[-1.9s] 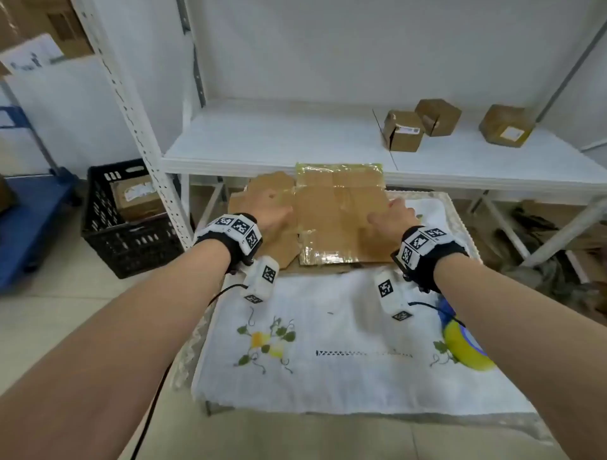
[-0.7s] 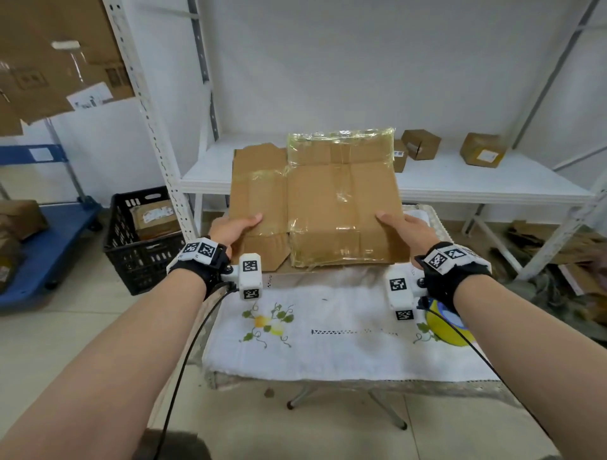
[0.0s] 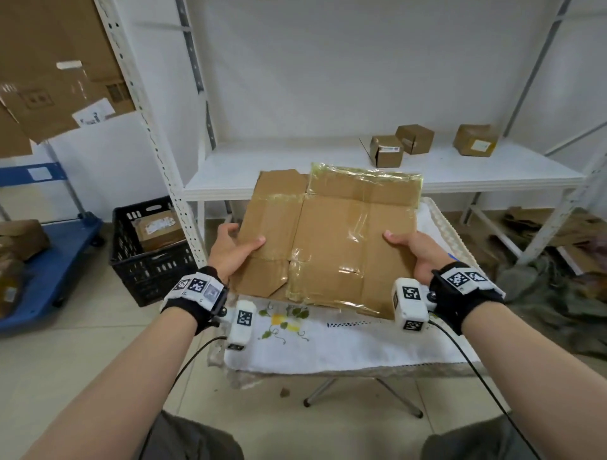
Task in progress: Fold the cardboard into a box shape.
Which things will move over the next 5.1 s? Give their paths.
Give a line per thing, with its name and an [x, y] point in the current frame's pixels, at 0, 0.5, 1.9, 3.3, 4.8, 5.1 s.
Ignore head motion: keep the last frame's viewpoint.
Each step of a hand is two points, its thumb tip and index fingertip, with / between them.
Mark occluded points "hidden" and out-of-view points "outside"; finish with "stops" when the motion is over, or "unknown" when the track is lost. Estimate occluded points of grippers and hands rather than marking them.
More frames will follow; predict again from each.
brown cardboard box: [326, 239] [337, 241] [329, 207] [322, 224] stops
left hand: [265, 236]/[239, 227] [305, 296]/[301, 230] [280, 231]/[289, 191] [287, 235]/[284, 208] [281, 242]/[284, 226] [272, 245]/[281, 221]
right hand: [378, 236]/[384, 238] [387, 246]/[390, 252] [384, 200]/[394, 188] [362, 245]/[369, 210] [358, 243]/[366, 214] [358, 230]/[367, 205]

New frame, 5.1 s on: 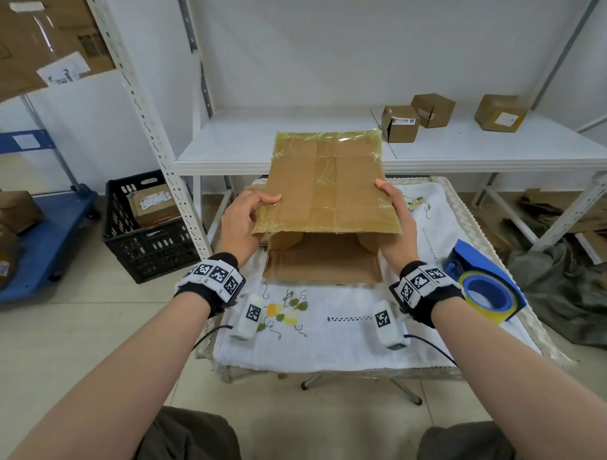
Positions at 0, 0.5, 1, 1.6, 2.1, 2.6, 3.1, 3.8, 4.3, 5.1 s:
brown cardboard box: [325, 204] [336, 215] [336, 198] [335, 188] [344, 192] [328, 176] [323, 177] [317, 176] [320, 221] [334, 235]
left hand: [268, 230]/[278, 203] [275, 238]/[287, 221] [282, 231]/[288, 207] [285, 229]/[290, 204] [308, 229]/[299, 196] [286, 236]/[272, 211] [294, 227]/[274, 204] [301, 243]/[269, 195] [287, 253]/[272, 235] [294, 250]/[267, 211]
right hand: [366, 216]/[377, 186] [377, 246]/[401, 221] [387, 252]/[397, 227] [361, 228]/[381, 223] [370, 248]/[380, 233] [393, 192]/[381, 204] [369, 212]/[383, 183] [369, 227]/[372, 204] [385, 254]/[374, 237] [405, 233]/[410, 203]

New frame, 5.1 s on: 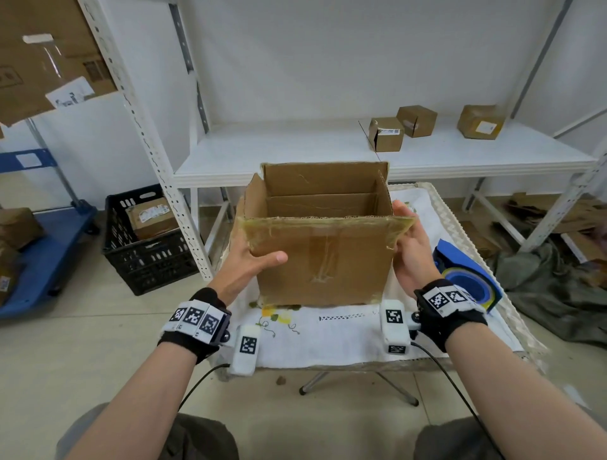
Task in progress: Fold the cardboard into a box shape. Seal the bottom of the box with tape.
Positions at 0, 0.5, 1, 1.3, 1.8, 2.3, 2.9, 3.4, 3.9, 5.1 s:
left hand: [284, 251]/[259, 217] [256, 206]/[262, 189] [287, 271]/[287, 198] [284, 277]/[284, 201] [281, 228]/[287, 212] [274, 230]/[266, 241] [260, 226]/[256, 212] [254, 249]/[275, 236] [263, 222]/[272, 244] [311, 272]/[319, 217]
right hand: [388, 234]/[392, 206] [379, 194]/[379, 185] [368, 227]/[372, 182] [360, 232]/[365, 190] [373, 231]/[365, 201] [372, 227]/[384, 197] [381, 224]/[394, 195] [420, 210]/[371, 221] [414, 205]/[366, 224] [368, 216]/[379, 195]

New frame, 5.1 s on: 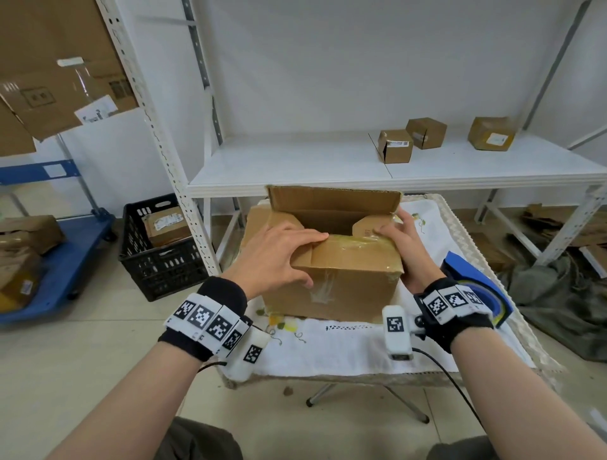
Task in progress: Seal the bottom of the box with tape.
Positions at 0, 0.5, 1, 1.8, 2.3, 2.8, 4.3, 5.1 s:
brown cardboard box: [332, 256] [340, 254] [332, 261] [309, 268] [321, 263] [332, 267] [345, 272] [339, 267]
blue tape dispenser with yellow roll: [478, 287] [478, 287] [478, 287] [478, 287] [478, 287] [478, 287] [463, 291] [410, 172]
left hand: [318, 282]/[327, 228] [288, 223]/[312, 198] [308, 233]/[300, 205] [299, 241]/[269, 211] [302, 234]/[304, 250] [314, 240]/[318, 261] [367, 257]/[356, 214] [355, 243]/[352, 211]
right hand: [375, 228]/[386, 207] [371, 242]/[387, 209] [365, 254]/[378, 215] [321, 244]/[321, 210] [354, 233]/[333, 241] [355, 245]/[349, 249] [481, 288]/[486, 286] [412, 196]/[415, 186]

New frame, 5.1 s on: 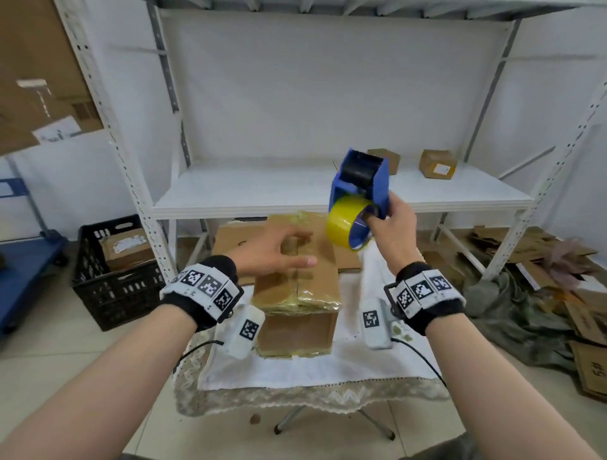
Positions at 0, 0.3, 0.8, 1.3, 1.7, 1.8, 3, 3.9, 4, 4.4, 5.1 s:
blue tape dispenser with yellow roll: [357, 198] [331, 218] [327, 219] [342, 212] [353, 213] [352, 214] [399, 232] [391, 246] [386, 248] [378, 248] [385, 271]
strip of clear tape: hidden hidden hidden hidden hidden hidden [306, 200] [315, 188] [304, 190] [311, 182] [327, 164]
left hand: [314, 261]/[312, 232] [304, 215]/[295, 224] [292, 210]/[293, 213] [298, 206]/[297, 204] [304, 214]/[306, 211] [303, 216]/[303, 212] [254, 159]/[247, 154] [274, 143]/[268, 138] [263, 142]/[259, 137] [345, 173]/[344, 171] [365, 148]/[341, 117]
right hand: [365, 218]/[367, 210] [350, 228]/[342, 189] [346, 231]/[340, 188] [360, 230]/[354, 187] [364, 229]/[364, 187] [366, 230]/[363, 188] [397, 245]/[412, 212] [379, 264]/[399, 230] [377, 268]/[395, 234] [373, 264]/[390, 244] [390, 243]/[387, 244]

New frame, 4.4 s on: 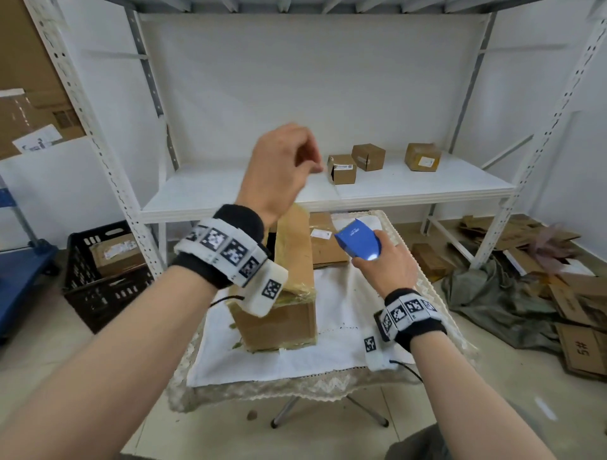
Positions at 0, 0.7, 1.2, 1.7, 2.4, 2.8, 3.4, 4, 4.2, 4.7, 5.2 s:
brown cardboard box: [281, 289] [281, 289] [281, 289] [266, 285] [272, 278] [273, 276] [275, 275] [275, 274] [275, 274] stops
blue tape dispenser with yellow roll: [358, 241] [364, 262] stops
strip of clear tape: [286, 179] [298, 160] [283, 182] [263, 199] [282, 232] [284, 235] [284, 240] stops
left hand: [318, 169]/[316, 167] [333, 143]/[308, 115] [297, 125]/[273, 93] [271, 146]/[256, 116] [282, 179]/[280, 173] [282, 196]/[283, 195] [286, 206]/[286, 205] [286, 207]/[284, 209] [287, 209]/[284, 209] [287, 211]/[281, 211] [283, 222]/[286, 216]
right hand: [355, 256]/[371, 236] [370, 235]/[367, 236] [303, 248]/[308, 232] [270, 259]/[268, 234] [274, 276]/[289, 225] [274, 258]/[302, 231] [274, 263]/[304, 230] [277, 261]/[305, 225] [279, 260]/[305, 224] [276, 261]/[302, 224] [274, 261]/[298, 221]

